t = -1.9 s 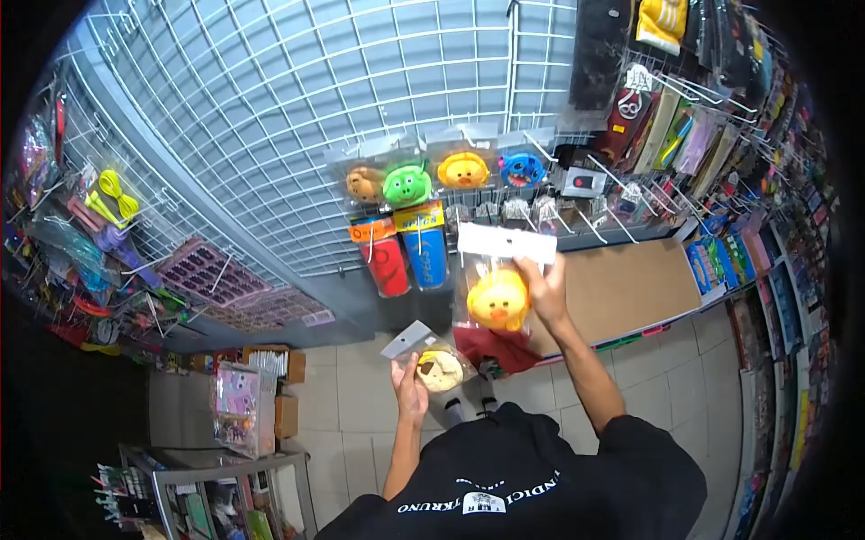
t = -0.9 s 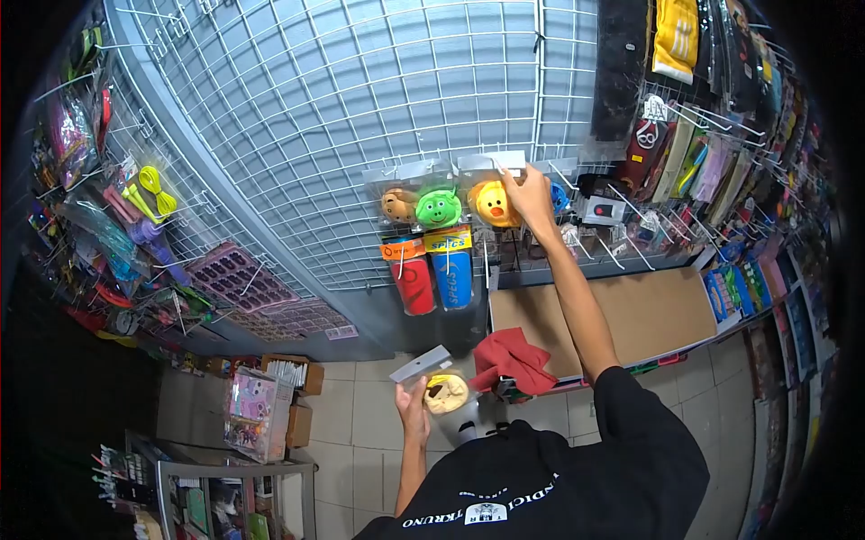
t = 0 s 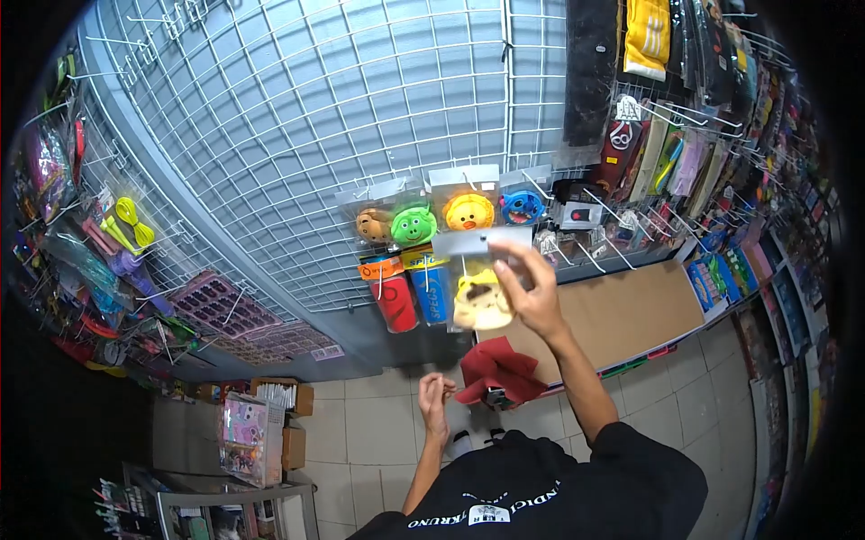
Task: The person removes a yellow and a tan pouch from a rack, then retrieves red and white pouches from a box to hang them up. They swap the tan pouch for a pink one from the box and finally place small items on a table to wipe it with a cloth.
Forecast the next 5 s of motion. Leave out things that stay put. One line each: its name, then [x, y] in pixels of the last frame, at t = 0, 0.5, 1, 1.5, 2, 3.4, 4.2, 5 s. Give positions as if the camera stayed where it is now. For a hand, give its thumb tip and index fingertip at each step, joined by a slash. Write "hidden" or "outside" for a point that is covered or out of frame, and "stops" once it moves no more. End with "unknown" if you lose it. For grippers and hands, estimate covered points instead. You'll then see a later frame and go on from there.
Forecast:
cream plush pouch in clear bag: [481, 297] [474, 253] [458, 223] stops
left hand: [437, 380]/[440, 376] [377, 423]/[379, 424] [407, 447]/[406, 446] [487, 533]/[488, 535] outside outside outside outside
right hand: [499, 267]/[496, 246] [485, 215]/[488, 190] [473, 204]/[488, 172] [414, 417]/[407, 413] [462, 457]/[456, 450] outside outside outside

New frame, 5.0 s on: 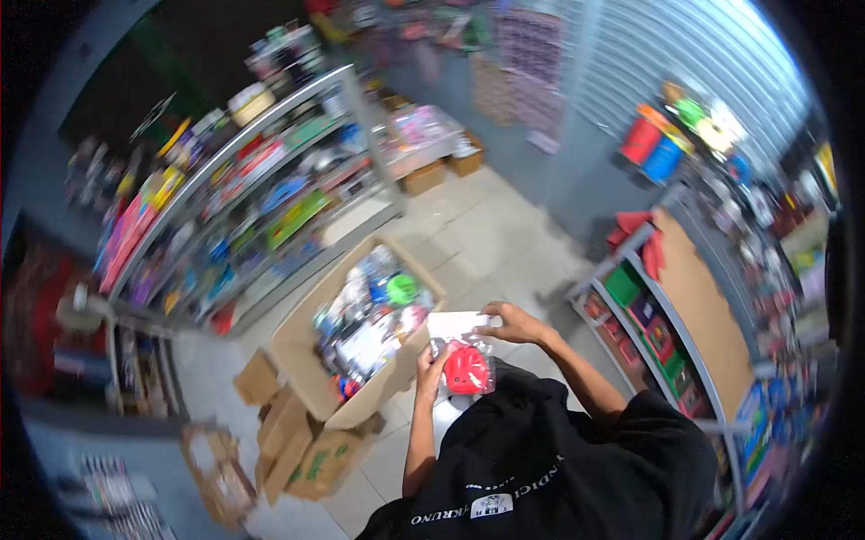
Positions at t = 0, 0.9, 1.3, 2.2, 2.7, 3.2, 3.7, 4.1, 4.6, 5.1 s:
red plush pouch in clear bag: [469, 367] [623, 302] [664, 292] [744, 173] [742, 171] [746, 161] [746, 161] [746, 161] hidden hidden
red plush pouch in clear bag: [458, 377] [590, 295] [610, 277] [610, 210] [619, 216] [635, 212] [685, 216] [718, 200] [740, 171] [739, 173]
left hand: [449, 348]/[449, 344] [588, 275]/[588, 277] [613, 259]/[611, 259] [614, 189]/[612, 194] [626, 196]/[622, 198] [642, 191]/[638, 190] [690, 200]/[688, 199] [679, 224]/[676, 213] [668, 231]/[666, 224] [667, 231]/[666, 225]
right hand: [478, 331]/[483, 319] [639, 286]/[635, 286] [681, 283]/[690, 280] [758, 170]/[764, 165] [754, 168]/[761, 163] [749, 166]/[762, 165] [710, 203]/[715, 200] [736, 196]/[743, 189] [757, 168]/[766, 160] [753, 170]/[762, 162]

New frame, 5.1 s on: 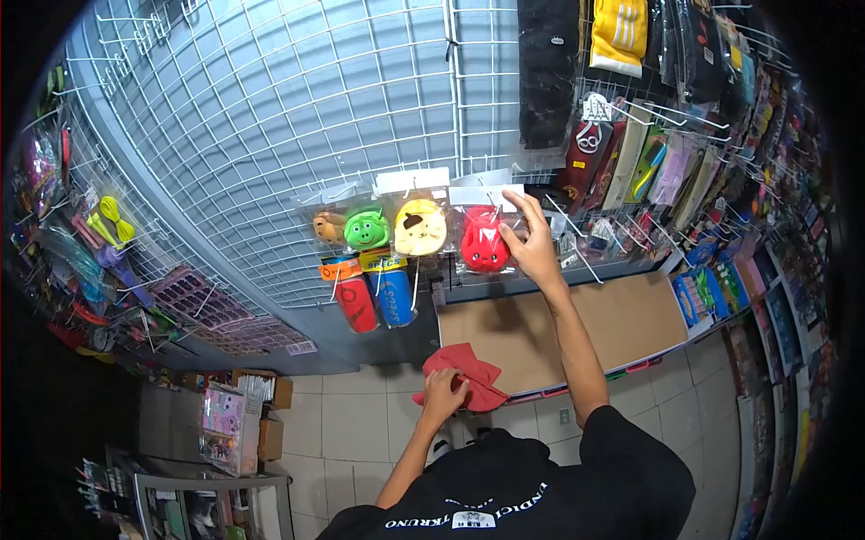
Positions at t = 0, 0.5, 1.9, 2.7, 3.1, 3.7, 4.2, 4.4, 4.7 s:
left hand: [467, 382]/[460, 375] [466, 382]/[459, 374] outside outside outside outside stops
right hand: [503, 226]/[506, 193] [499, 229]/[514, 194] [474, 417]/[474, 400] outside outside outside outside outside outside

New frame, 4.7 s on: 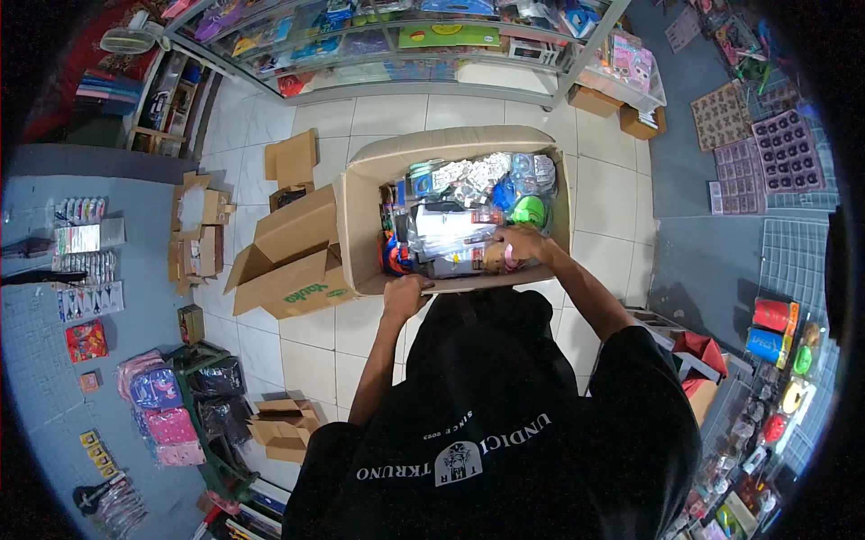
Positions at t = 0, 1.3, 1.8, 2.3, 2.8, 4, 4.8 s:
pink bunny pouch in clear bag: [511, 254] [448, 238] [451, 257] [441, 262] [472, 246] [587, 376] [660, 400]
tan bear pouch in clear bag: [495, 256] [457, 202] [455, 213] [474, 249] hidden hidden hidden
left hand: [428, 297]/[430, 284] [433, 246]/[430, 229] [425, 247]/[425, 232] [417, 247]/[415, 244] [408, 252]/[410, 235] [563, 357]/[567, 342] [659, 376]/[658, 373]
right hand: [514, 252]/[502, 242] [465, 236]/[465, 222] [500, 219]/[496, 202] [467, 238]/[465, 227] [493, 254]/[482, 230] [598, 400]/[601, 384] [661, 413]/[667, 395]

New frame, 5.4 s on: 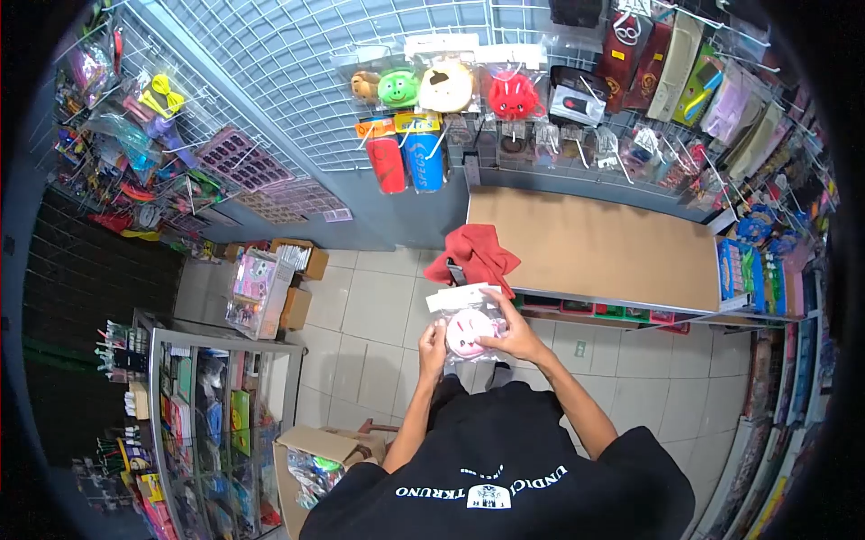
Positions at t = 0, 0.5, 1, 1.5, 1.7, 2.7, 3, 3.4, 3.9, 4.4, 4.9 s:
pink bunny pouch in clear bag: [469, 332] [393, 221] [331, 90] [337, 89] [351, 95] [362, 89] stops
tan bear pouch in clear bag: hidden [401, 285] [358, 279] [358, 274] [364, 275] [367, 216] [366, 138] [376, 104] [393, 91] stops
left hand: [440, 322]/[450, 321] [367, 277]/[380, 274] [322, 271]/[336, 265] [324, 266]/[337, 262] [330, 267]/[343, 264] [329, 199]/[348, 192] [349, 227]/[367, 223] [338, 267]/[350, 268] [353, 280]/[359, 281] [365, 367]/[363, 368] [358, 452]/[359, 450]
right hand: [478, 342]/[485, 288] [391, 231]/[402, 169] [314, 97]/[341, 46] [321, 95]/[339, 44] [337, 98]/[353, 50] [349, 193]/[364, 144] [361, 111]/[382, 61] [366, 78]/[378, 45] [392, 73]/[400, 41] [353, 197]/[351, 181] [447, 369]/[440, 364]

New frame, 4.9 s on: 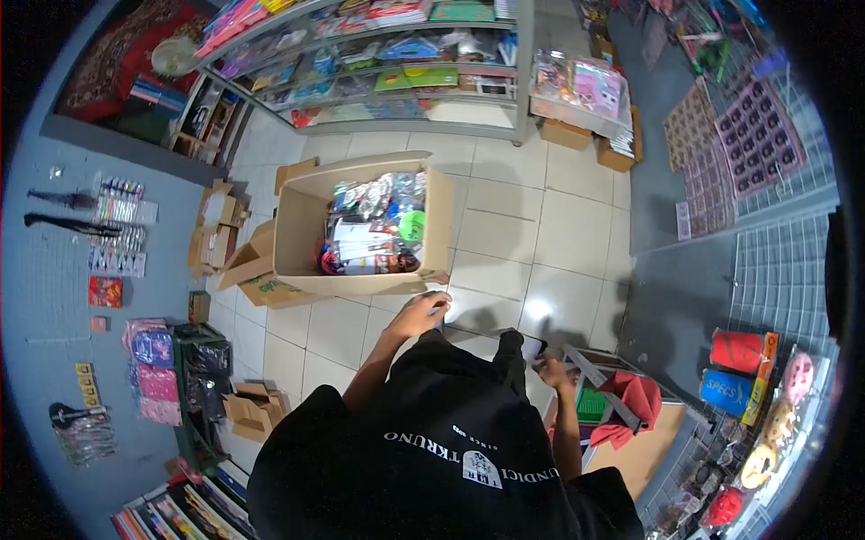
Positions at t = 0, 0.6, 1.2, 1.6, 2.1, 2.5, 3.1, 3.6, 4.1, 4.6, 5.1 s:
green plush pouch in clear bag: [412, 225] [412, 225] [414, 223] [425, 222] [412, 239] [351, 235] [420, 284] [535, 387] [635, 465] outside [716, 534]
blue plush pouch in clear bag: hidden [394, 209] [394, 209] [394, 209] [393, 221] [325, 227] [389, 276] [501, 336] [581, 353] [619, 373] [635, 368]
left hand: [447, 308]/[447, 302] [344, 286]/[340, 272] [348, 282]/[346, 276] [348, 284]/[346, 279] [345, 283]/[345, 279] [313, 248]/[325, 237] [381, 282]/[390, 272] [490, 335]/[507, 322] [574, 346]/[585, 337] [612, 366]/[621, 356] [630, 363]/[636, 353]
right hand: [532, 371]/[536, 360] [425, 252]/[427, 246] [418, 216]/[413, 221] [429, 209]/[423, 219] [403, 227]/[407, 229] [344, 244]/[366, 229] [417, 289]/[446, 271] [533, 392]/[577, 399] [633, 467]/[661, 471] unknown

